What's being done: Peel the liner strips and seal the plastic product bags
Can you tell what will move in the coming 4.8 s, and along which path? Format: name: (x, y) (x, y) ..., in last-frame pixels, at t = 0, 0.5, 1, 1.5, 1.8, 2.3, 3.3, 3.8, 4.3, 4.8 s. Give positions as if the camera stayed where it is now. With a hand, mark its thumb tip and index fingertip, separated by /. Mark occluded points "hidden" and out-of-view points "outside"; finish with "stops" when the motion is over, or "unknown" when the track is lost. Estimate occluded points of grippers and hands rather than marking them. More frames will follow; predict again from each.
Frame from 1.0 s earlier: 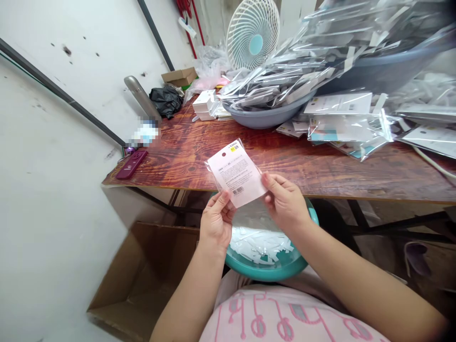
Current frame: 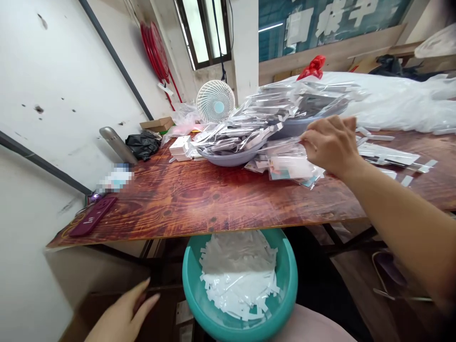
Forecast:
clear product bag with printed card: (286, 163) (254, 223) (261, 226) (258, 227) (240, 196) (246, 216) (248, 226) (243, 227) (237, 223) (233, 219)
white liner strip: hidden (247, 173) (249, 184) (245, 186) (238, 165) (253, 237) (254, 239) (249, 239) (244, 242) (250, 242)
right hand: (303, 142)/(300, 147) (254, 182)/(249, 170) (267, 191)/(266, 191) (263, 188)/(267, 192) (254, 172)/(259, 173) (266, 220)/(263, 216) (269, 240)/(273, 245) (260, 237)/(270, 243) (251, 246)/(252, 238) (240, 258)/(242, 262)

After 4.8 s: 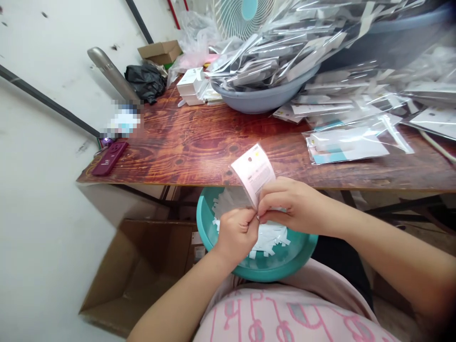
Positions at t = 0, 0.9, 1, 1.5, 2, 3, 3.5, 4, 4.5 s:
clear product bag with printed card: (254, 173) (219, 167) (215, 166) (226, 162) (232, 162) (237, 173) (239, 167) (253, 171) (276, 180)
white liner strip: (276, 199) (300, 201) hidden hidden hidden hidden hidden hidden hidden
left hand: (253, 214)/(256, 230) (235, 191)/(239, 199) (232, 189)/(235, 196) (237, 193)/(241, 204) (244, 193)/(248, 206) (243, 189)/(245, 192) (250, 192)/(252, 195) (266, 203)/(268, 206) (256, 158)/(255, 159)
right hand: (262, 214)/(263, 218) (307, 217)/(308, 213) (273, 235)/(263, 232) (282, 188)/(282, 168) (274, 176)/(280, 170) (265, 167)/(275, 159) (269, 183)/(263, 167) (274, 194)/(262, 185) (296, 179)/(293, 158)

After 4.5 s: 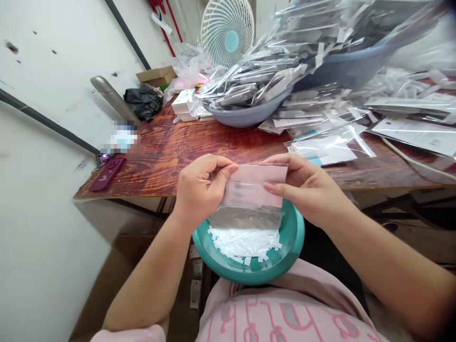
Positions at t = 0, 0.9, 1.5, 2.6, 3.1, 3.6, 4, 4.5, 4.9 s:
clear product bag with printed card: (253, 187) (275, 170) (272, 168) (241, 212) hidden hidden hidden hidden hidden
clear product bag with printed card: (324, 148) (324, 148) (324, 148) (324, 148) (324, 148) (326, 142) (300, 171) (279, 170) (282, 179)
white liner strip: hidden hidden hidden hidden hidden (367, 121) (316, 105) (277, 137) (272, 136)
left hand: (236, 169)/(236, 170) (294, 200)/(285, 193) (251, 183)/(250, 181) (208, 216)/(207, 207) unknown
right hand: (267, 185)/(265, 168) (310, 175)/(317, 178) (282, 190)/(289, 191) (252, 234)/(256, 242) (327, 178)/(326, 175) (355, 136)/(378, 123) (336, 124)/(331, 121) (288, 142)/(288, 138) (285, 141)/(284, 143)

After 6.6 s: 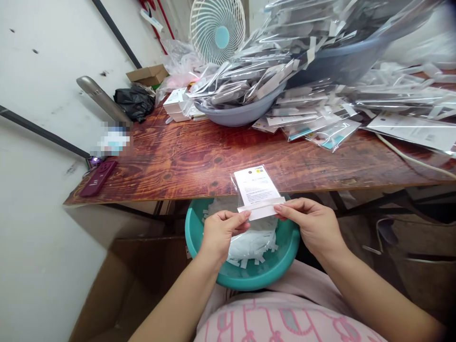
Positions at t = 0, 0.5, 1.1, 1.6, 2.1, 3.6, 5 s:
clear product bag with printed card: (256, 190) (251, 192) (252, 193) (250, 194) (249, 194) (225, 188) (203, 165)
left hand: (250, 211)/(239, 220) (248, 214)/(233, 222) (252, 217)/(253, 226) (252, 216)/(253, 226) (252, 216)/(252, 227) (239, 232)/(248, 237) (221, 213)/(223, 212)
right hand: (276, 207)/(282, 207) (273, 206)/(292, 200) (274, 207)/(293, 202) (274, 207)/(293, 203) (272, 207)/(291, 203) (253, 236)/(257, 246) (254, 199)/(261, 188)

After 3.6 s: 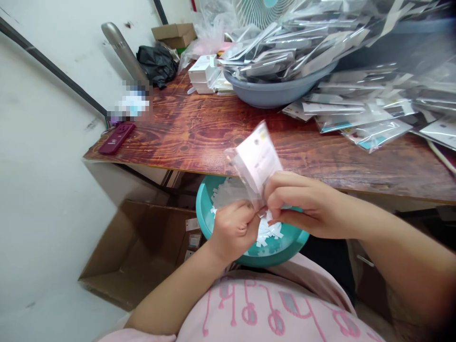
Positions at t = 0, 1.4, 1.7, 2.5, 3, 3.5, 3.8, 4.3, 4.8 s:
clear product bag with printed card: (256, 163) (243, 133) (248, 131) (245, 135) (256, 138) (266, 139) (266, 149) (278, 156) (270, 149)
left hand: (258, 211)/(264, 218) (249, 187)/(251, 186) (253, 183)/(259, 186) (254, 182)/(259, 178) (255, 178)/(258, 179) (265, 175)/(256, 161) (268, 172)/(263, 162) (259, 167)/(263, 168) (241, 162)/(245, 162)
right hand: (279, 216)/(282, 226) (293, 177)/(301, 168) (292, 162)/(301, 157) (281, 150)/(297, 153) (281, 166)/(278, 148) (275, 161)/(271, 153) (275, 170)/(271, 160) (288, 169)/(284, 163) (292, 163)/(293, 170)

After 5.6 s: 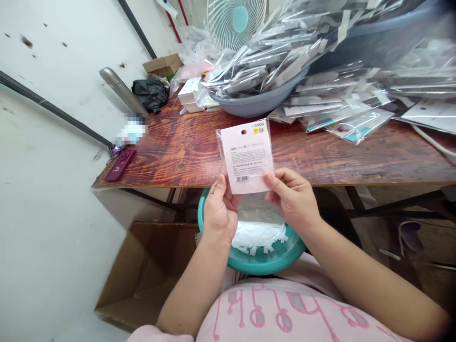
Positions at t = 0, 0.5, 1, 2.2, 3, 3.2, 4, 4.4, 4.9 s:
clear product bag with printed card: hidden hidden hidden (289, 151) (277, 160) (276, 163) (274, 185) (271, 184) (268, 182)
right hand: (266, 176)/(269, 183) (349, 129)/(344, 119) (358, 79)/(349, 88) (306, 109)/(304, 106) (289, 121)/(293, 127) (285, 125)/(291, 133) (301, 207)/(302, 205) (294, 207)/(297, 204) (286, 197)/(297, 203)

